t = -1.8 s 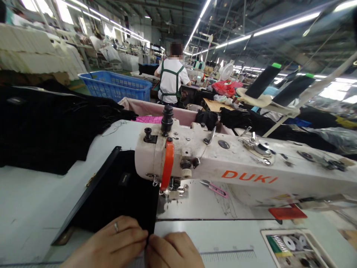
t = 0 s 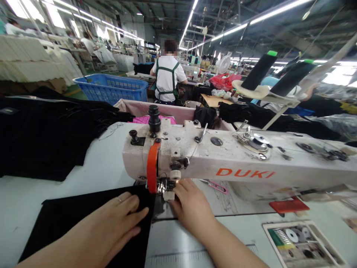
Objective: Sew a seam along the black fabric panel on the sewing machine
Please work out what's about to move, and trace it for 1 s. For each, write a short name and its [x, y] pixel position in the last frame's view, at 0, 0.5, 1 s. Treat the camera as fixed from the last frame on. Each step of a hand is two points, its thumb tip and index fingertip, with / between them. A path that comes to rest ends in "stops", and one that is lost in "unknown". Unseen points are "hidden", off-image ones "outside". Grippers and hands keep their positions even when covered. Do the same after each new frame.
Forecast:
left hand: [137, 225]/[152, 211] [140, 220]/[159, 206] outside/[152, 242]
right hand: [174, 197]/[170, 197] [163, 215]/[159, 217] [156, 258]/[163, 258]

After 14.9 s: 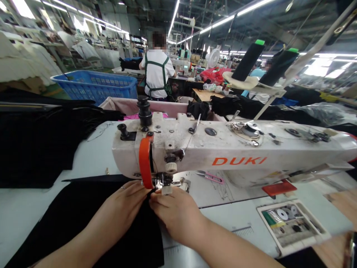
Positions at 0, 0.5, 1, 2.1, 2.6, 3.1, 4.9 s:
black fabric panel with zipper and label: [89, 216] [88, 213] [85, 211] [91, 219] [92, 219] [93, 212] [98, 199]
left hand: [143, 197]/[155, 191] [144, 195]/[154, 187] [143, 226]/[152, 194] [115, 252]/[135, 222] [126, 259]/[149, 242] [129, 249]/[155, 229] [137, 244]/[148, 207]
right hand: [153, 212]/[150, 208] [154, 208]/[150, 209] [162, 216]/[151, 208] [153, 265]/[142, 246] [151, 256]/outside [145, 253]/[149, 262] [158, 249]/[158, 255]

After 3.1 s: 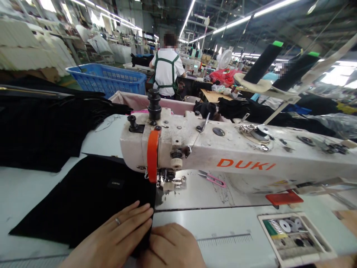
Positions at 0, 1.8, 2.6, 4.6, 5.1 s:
black fabric panel with zipper and label: [95, 199] [101, 188] [99, 190] [101, 152] [101, 173]
left hand: [126, 240]/[153, 224] [134, 236]/[147, 202] [119, 236]/[147, 230] unknown
right hand: [141, 246]/[144, 255] [155, 243]/[154, 249] [145, 255]/[144, 250] [159, 199]/[155, 190] [167, 191]/[164, 196]

